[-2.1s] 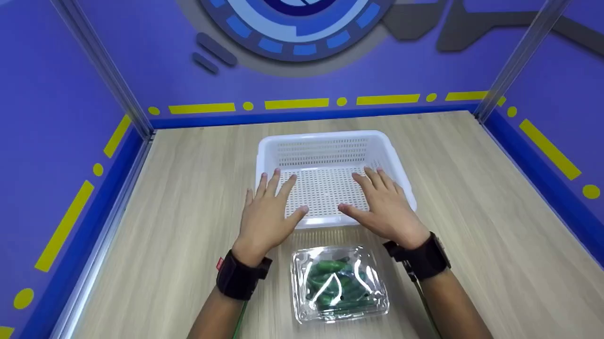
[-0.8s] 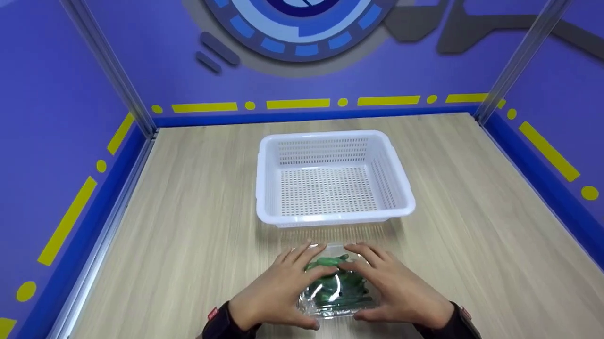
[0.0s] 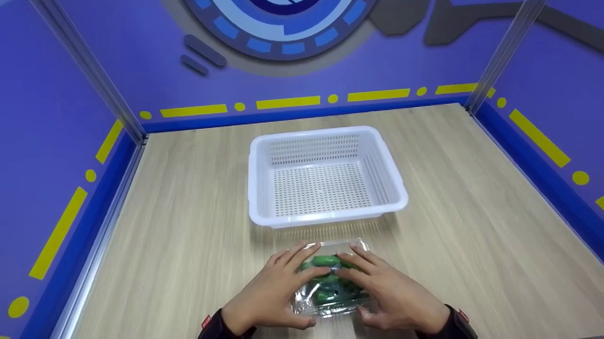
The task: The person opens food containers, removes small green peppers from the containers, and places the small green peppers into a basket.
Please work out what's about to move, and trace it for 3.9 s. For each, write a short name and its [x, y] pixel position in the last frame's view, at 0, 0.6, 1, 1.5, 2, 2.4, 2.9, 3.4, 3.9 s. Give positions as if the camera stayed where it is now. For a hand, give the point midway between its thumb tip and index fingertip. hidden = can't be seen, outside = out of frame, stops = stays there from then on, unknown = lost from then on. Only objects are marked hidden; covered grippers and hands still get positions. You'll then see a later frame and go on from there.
left hand: [329, 298] [323, 300] [322, 300] [322, 299] [323, 299] [320, 299] [317, 299] [312, 302] [312, 305]

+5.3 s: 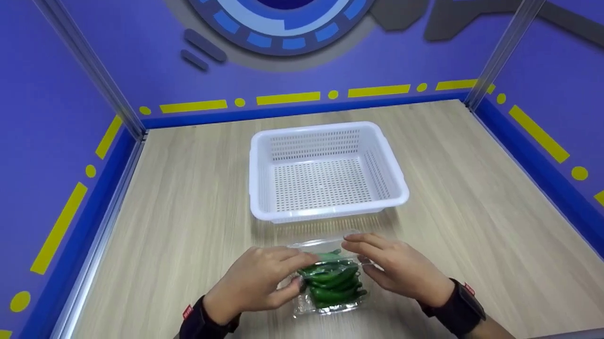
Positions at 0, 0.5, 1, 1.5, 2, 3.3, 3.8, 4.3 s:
clear plastic clamshell container: [328, 280] [331, 281] [332, 279] [334, 283] [331, 282] [347, 277] [345, 275] [343, 272]
left hand: [312, 272] [300, 243] [351, 327] [350, 332] [321, 318] [302, 283] [300, 278] [301, 267]
right hand: [356, 258] [362, 236] [360, 224] [365, 220] [392, 226] [434, 289] [427, 294] [418, 281]

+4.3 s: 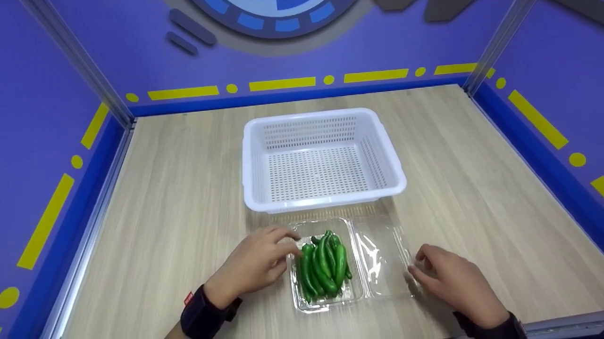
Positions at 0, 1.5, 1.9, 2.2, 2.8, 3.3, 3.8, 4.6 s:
small green pepper: hidden hidden [315, 258] [314, 253] [318, 252] [324, 226] [325, 222] [341, 169]
left hand: [296, 258] [291, 214] [291, 215] [291, 214] [291, 215] [295, 214] [271, 173] [253, 169]
right hand: [414, 270] [322, 278] [323, 275] [323, 272] [326, 249] [332, 228] [333, 224] [345, 176]

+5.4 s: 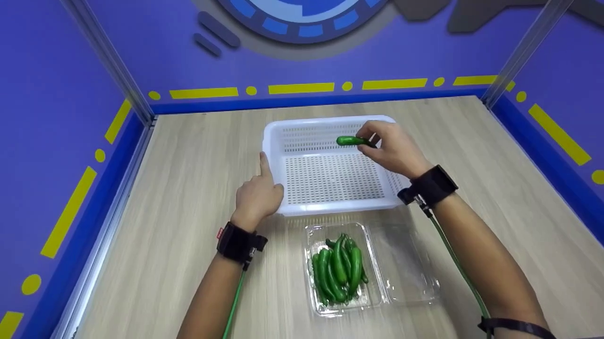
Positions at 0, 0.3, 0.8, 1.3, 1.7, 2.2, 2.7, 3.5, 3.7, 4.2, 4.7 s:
small green pepper: [357, 141] [358, 138] [357, 131] [357, 140] [357, 147] [356, 150] stops

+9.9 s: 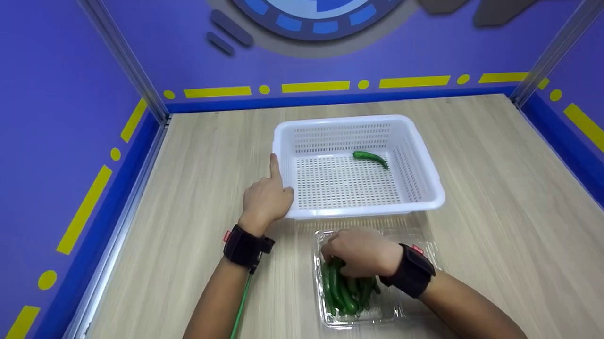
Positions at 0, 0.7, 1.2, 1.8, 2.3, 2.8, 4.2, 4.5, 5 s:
small green pepper: [334, 281] [335, 280] [336, 277] [337, 275] [337, 271] [335, 259] [342, 203] [346, 192] [355, 173]
right hand: [342, 267] [344, 266] [351, 262] [352, 262] [354, 263] [350, 254] [359, 211] [363, 201] [374, 185]

